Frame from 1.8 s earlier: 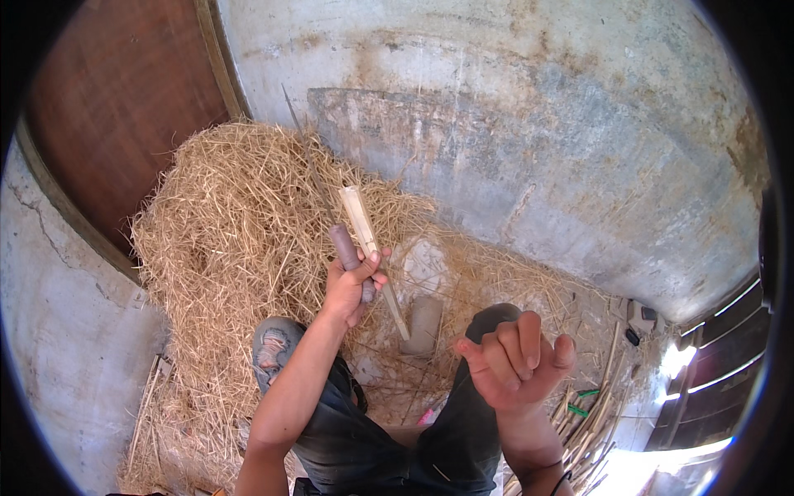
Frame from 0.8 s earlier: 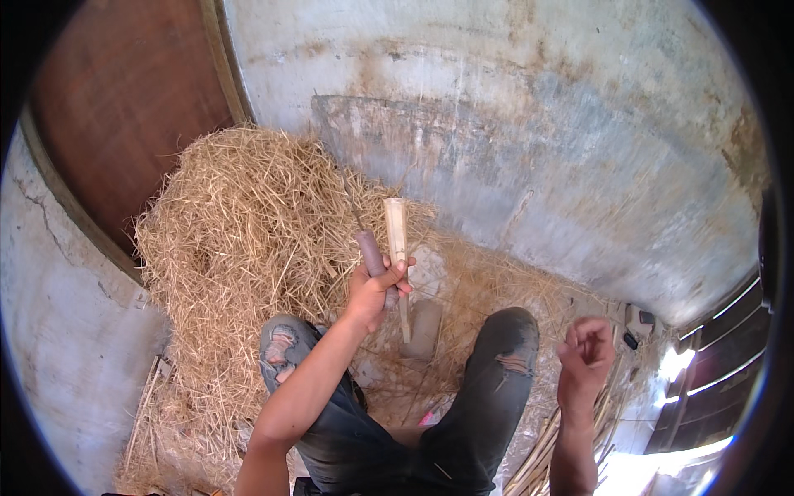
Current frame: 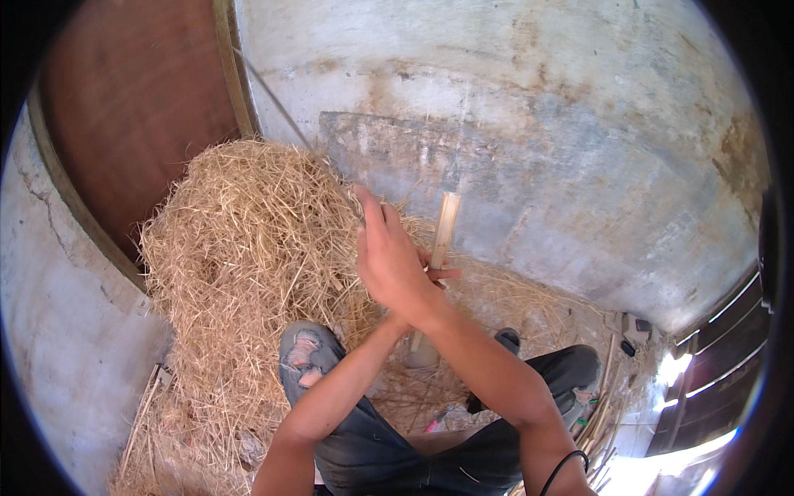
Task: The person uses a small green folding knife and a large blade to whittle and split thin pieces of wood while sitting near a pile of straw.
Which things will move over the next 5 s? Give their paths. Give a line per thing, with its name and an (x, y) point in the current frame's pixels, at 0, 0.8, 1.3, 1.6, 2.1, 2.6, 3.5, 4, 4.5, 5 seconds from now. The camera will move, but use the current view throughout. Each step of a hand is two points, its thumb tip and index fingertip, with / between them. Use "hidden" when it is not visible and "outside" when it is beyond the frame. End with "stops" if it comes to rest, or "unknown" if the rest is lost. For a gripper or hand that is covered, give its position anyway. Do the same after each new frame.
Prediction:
machete with wooden handle: (330, 171) (548, 259) (529, 242) (496, 245) (488, 237) (468, 228) (478, 235) (470, 233) (464, 234) (479, 237)
left hand: (436, 268)/(436, 257) (440, 268)/(443, 262) (448, 263)/(450, 259) (454, 262)/(455, 256) (452, 263)/(453, 255) (449, 258)/(447, 257) (449, 266)/(451, 262) (446, 260)/(450, 268) (443, 268)/(438, 271) (442, 281)/(439, 277)
right hand: (369, 235)/(369, 190) (539, 290)/(538, 290) (536, 313)/(550, 259) (505, 304)/(513, 237) (493, 306)/(502, 237) (455, 323)/(476, 249) (470, 317)/(492, 247) (460, 323)/(478, 253) (453, 327)/(473, 255) (474, 323)/(490, 246)

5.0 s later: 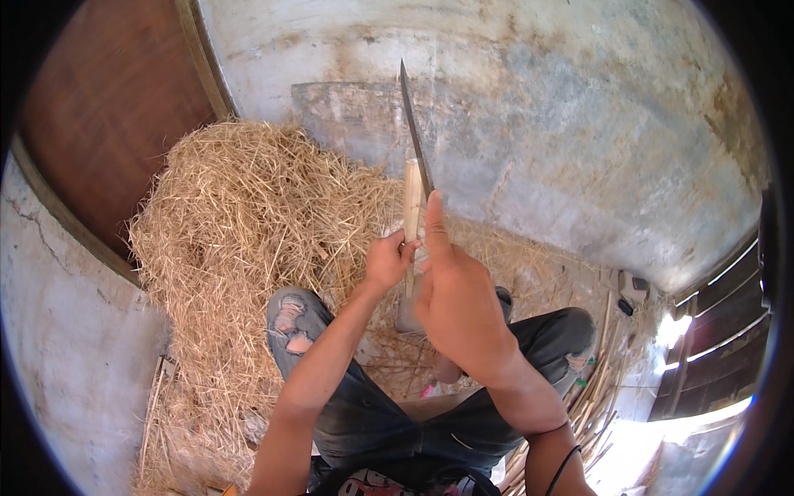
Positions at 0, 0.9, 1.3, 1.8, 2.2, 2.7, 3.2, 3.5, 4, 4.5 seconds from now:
machete with wooden handle: (428, 188) (524, 162) (446, 222) (440, 221) (551, 153) (578, 145) (463, 215) (562, 151) (456, 278) (481, 262)
bamboo stick: (411, 233) (436, 174) (415, 231) (411, 230) (449, 145) (454, 132) (433, 206) (450, 99) (424, 243) (452, 228)
left hand: (415, 241)/(412, 238) (420, 233)/(415, 228) (410, 271)/(402, 265) (403, 261)/(399, 264) (408, 219)/(397, 202) (345, 221)/(337, 202) (334, 211)/(328, 198) (325, 214)/(321, 200) (355, 223)/(344, 199) (390, 221)/(394, 208)
right hand: (434, 280)/(440, 198) (501, 263)/(508, 167) (463, 275)/(461, 213) (453, 311)/(467, 273) (549, 269)/(563, 214) (588, 246)/(600, 199) (484, 284)/(490, 253) (538, 259)/(559, 220) (481, 331)/(485, 309) (538, 338)/(536, 310)

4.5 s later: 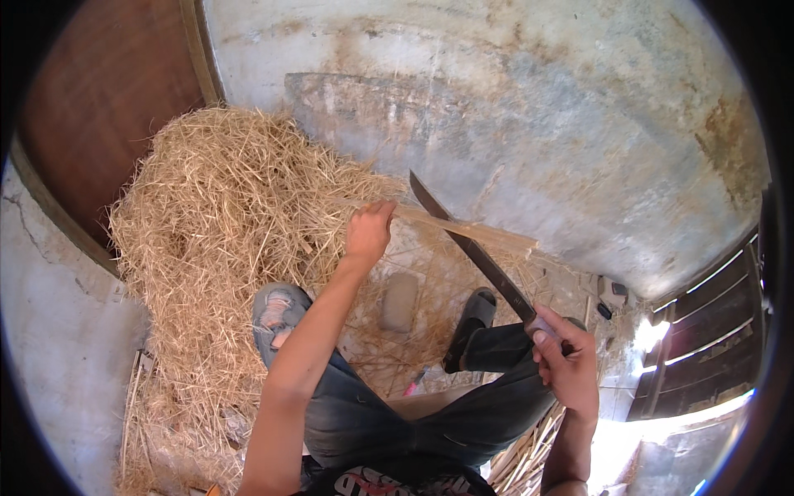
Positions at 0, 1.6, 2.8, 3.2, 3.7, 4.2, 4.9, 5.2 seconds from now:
machete with wooden handle: (484, 262) (471, 216) (467, 253) (468, 214) (425, 259) (442, 244) (436, 276) (471, 207)
bamboo stick: (453, 227) (447, 207) (462, 229) (458, 165) (410, 227) (442, 206) (441, 232) (502, 147)
left hand: (387, 216)/(391, 203) (319, 184)/(305, 171) (375, 198)/(370, 174) (421, 233)/(412, 214) (325, 200)/(307, 185) (334, 202)/(318, 183) (328, 214)/(313, 198) (314, 211)/(301, 197)
right hand: (538, 337)/(536, 310) (486, 276)/(490, 257) (522, 320)/(518, 296) (511, 300)/(512, 269) (446, 307)/(449, 289) (463, 303)/(467, 281) (453, 320)/(456, 306) (474, 285)/(479, 269)

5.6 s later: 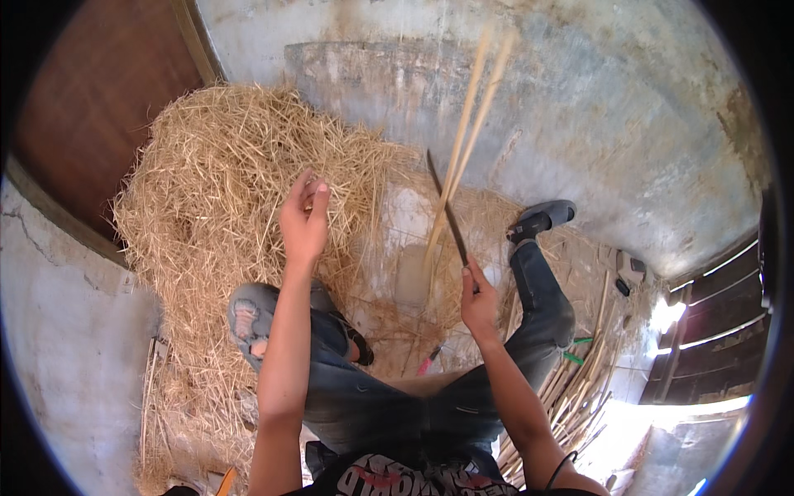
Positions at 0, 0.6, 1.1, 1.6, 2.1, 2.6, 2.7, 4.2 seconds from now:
machete with wooden handle: (453, 226) (448, 229) (428, 265) (421, 264) (419, 286) (419, 288) (428, 262) (457, 269)
bamboo stick: (454, 167) (459, 148) (415, 194) (393, 181) (400, 197) (407, 186) (406, 157) (491, 190)
left hand: (323, 182)/(309, 168) (325, 185)/(310, 170) (374, 187)/(351, 166) (388, 145)/(413, 149) (397, 173)/(418, 186) (408, 161)/(428, 172) (399, 127)/(427, 138) (330, 129)/(315, 106)
right hand: (467, 272)/(471, 255) (457, 285)/(465, 267) (441, 308)/(448, 291) (425, 301)/(435, 300) (422, 321)/(425, 326) (420, 313)/(426, 324) (434, 289)/(438, 305) (458, 290)/(456, 305)

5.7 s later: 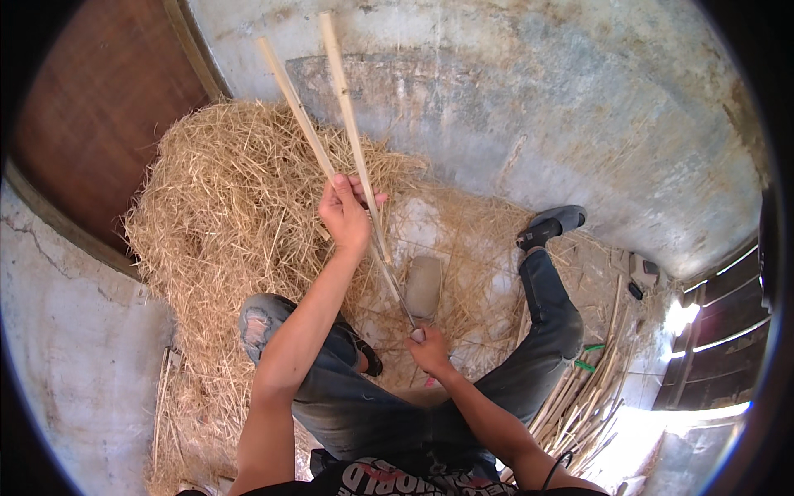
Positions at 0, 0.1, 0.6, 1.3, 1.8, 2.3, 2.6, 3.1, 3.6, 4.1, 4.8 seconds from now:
machete with wooden handle: (404, 305) (406, 307) (429, 306) (428, 298) (436, 285) (442, 275) (443, 270) (532, 243) (487, 284) (442, 309) (442, 309)
bamboo stick: (337, 186) (346, 185) (304, 191) (320, 187) (357, 235) (361, 237) (361, 244) (318, 233) (323, 200) (329, 215) (283, 210)
thin bamboo strip: (357, 151) (357, 151) (357, 151) (407, 302) (415, 279) (412, 270) (410, 273) (372, 261) (365, 237) (382, 245) (620, 307)
left hand: (338, 173)/(359, 183) (335, 175)/(358, 186) (282, 171)/(306, 172) (317, 176)/(341, 181) (382, 223)/(385, 225) (397, 237)/(380, 224) (406, 238)/(385, 229) (360, 208)/(355, 214) (346, 184)/(347, 179) (365, 191)/(365, 186) (335, 186)/(341, 179)
right hand: (408, 336)/(413, 333) (405, 344)/(406, 344) (425, 346)/(435, 348) (418, 329)/(432, 335) (421, 327)/(432, 334) (443, 307)/(450, 322) (453, 312)/(470, 317) (532, 279)/(541, 288) (481, 309)/(486, 317) (385, 321)/(386, 305) (615, 295)/(622, 285)

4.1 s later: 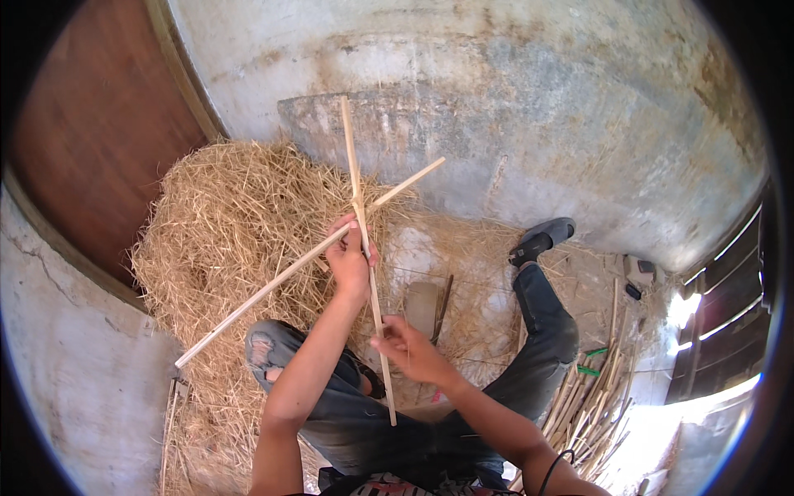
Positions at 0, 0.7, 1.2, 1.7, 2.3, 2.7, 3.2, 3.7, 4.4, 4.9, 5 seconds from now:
machete with wooden handle: (439, 322) (439, 322) (439, 322) (439, 322) (439, 322) (439, 322) (439, 322) (442, 317) (450, 291) (458, 218) (482, 201)
bamboo stick: (323, 246) (281, 242) (322, 216) (347, 219) (358, 239) (376, 240) (380, 260) (381, 221) (388, 220) stops
thin bamboo strip: (370, 267) (607, 305) (588, 371) (588, 371) (588, 371) (588, 371) (588, 371) hidden hidden hidden hidden
left hand: (353, 222)/(354, 217) (326, 218)/(332, 212) (373, 258)/(371, 258) (388, 267)/(383, 270) (388, 281)/(383, 284) (412, 285)/(411, 285) (412, 284)/(408, 281) (379, 192)/(387, 181) (391, 193)/(397, 188) (388, 187)/(391, 183) (389, 185)/(392, 181)
right hand: (381, 340)/(380, 326) (606, 297)/(611, 286) (600, 361)/(598, 351) (639, 365)/(648, 339) (694, 320)/(695, 296) (740, 302)/(731, 286) (433, 345)/(443, 346) (423, 358)/(436, 353) (456, 330)/(462, 331) (468, 284)/(462, 286) (479, 285)/(474, 282)

